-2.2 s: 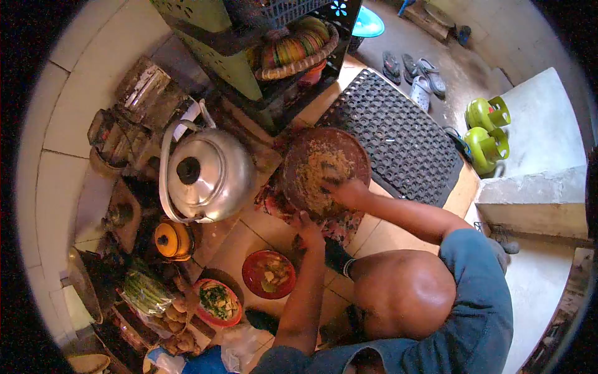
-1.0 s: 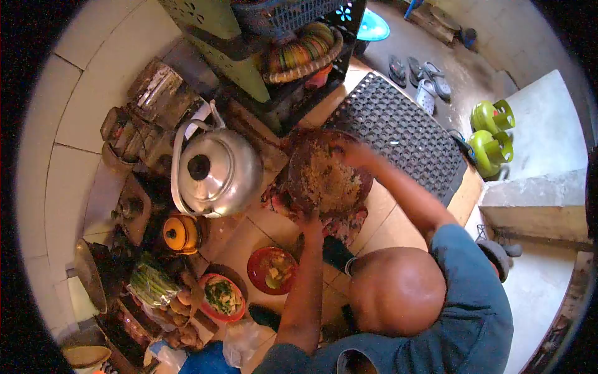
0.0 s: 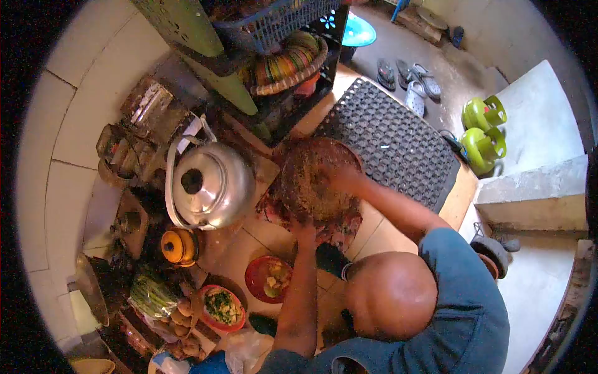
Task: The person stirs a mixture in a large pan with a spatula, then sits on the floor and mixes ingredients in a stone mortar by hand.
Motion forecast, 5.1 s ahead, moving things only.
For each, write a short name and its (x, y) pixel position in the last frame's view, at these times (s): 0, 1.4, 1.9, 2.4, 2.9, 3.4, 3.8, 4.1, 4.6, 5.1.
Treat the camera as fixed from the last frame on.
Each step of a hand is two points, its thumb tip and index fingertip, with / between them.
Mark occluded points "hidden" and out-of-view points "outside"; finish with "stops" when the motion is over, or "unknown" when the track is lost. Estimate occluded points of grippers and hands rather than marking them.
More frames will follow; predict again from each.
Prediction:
dark stone pestle: (324, 177) (322, 211) (323, 198) (314, 194) (321, 195) (308, 203) (320, 208) (320, 156) (315, 163) (302, 186)
right hand: (324, 188)/(318, 173) (322, 212)/(314, 197) (318, 193)/(312, 180) (307, 195)/(302, 176) (318, 199)/(311, 183) (304, 208)/(301, 190) (321, 208)/(309, 192) (318, 168)/(311, 155) (313, 174)/(306, 163) (305, 188)/(301, 173)

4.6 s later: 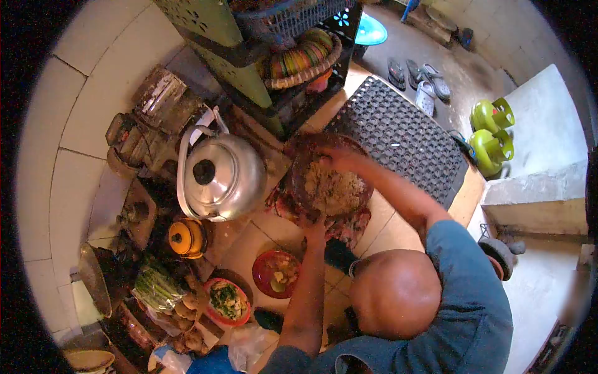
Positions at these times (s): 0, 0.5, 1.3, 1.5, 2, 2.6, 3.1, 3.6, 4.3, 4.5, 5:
dark stone pestle: (326, 158) (314, 180) (330, 160) (319, 187) (329, 174) (353, 183) (336, 183) (337, 182) (344, 158) (339, 182) (332, 182)
left hand: (324, 217)/(307, 209) (320, 218)/(306, 207) (320, 219)/(306, 210) (321, 219)/(306, 210) (322, 219)/(308, 215) (314, 219)/(304, 213) (302, 219)/(299, 215) (312, 209)/(300, 200) (310, 208)/(300, 204) (312, 206)/(302, 204) (312, 216)/(299, 211)
right hand: (324, 169)/(318, 158) (316, 183)/(313, 168) (324, 167)/(321, 159) (318, 186)/(313, 170) (322, 176)/(320, 167) (351, 179)/(352, 173) (331, 185)/(332, 175) (334, 183)/(330, 174) (337, 169)/(333, 159) (333, 189)/(327, 175) (329, 187)/(322, 175)

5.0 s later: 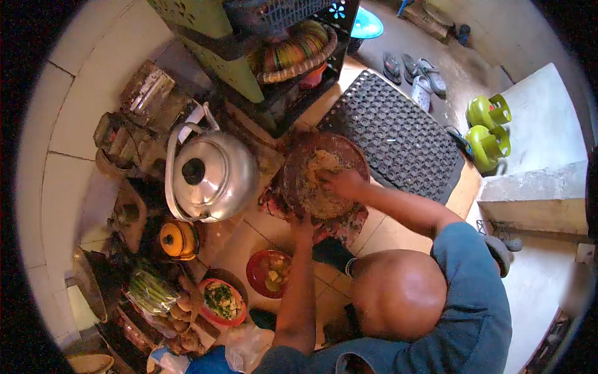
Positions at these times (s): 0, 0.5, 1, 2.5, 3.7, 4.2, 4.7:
dark stone pestle: (326, 179) (324, 175) (326, 170) (311, 154) (326, 172) (325, 172) (318, 169)
right hand: (323, 184)/(316, 172) (325, 178)/(315, 166) (332, 181)/(324, 170) (307, 165)/(304, 153) (325, 177)/(316, 164) (321, 177)/(315, 162) (316, 173)/(309, 159)

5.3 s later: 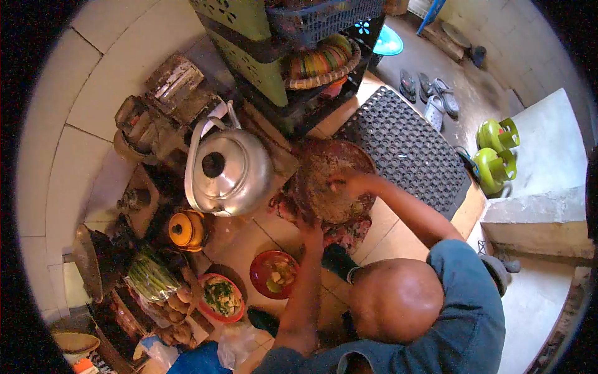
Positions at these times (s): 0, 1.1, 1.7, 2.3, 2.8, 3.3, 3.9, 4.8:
dark stone pestle: (337, 183) (324, 193) (336, 197) (332, 184) (334, 174) (332, 168) (340, 156) (335, 182)
right hand: (334, 193)/(327, 182) (320, 195)/(316, 179) (330, 204)/(326, 187) (326, 198)/(319, 181) (331, 180)/(326, 171) (328, 173)/(324, 163) (332, 171)/(329, 158) (330, 191)/(329, 174)

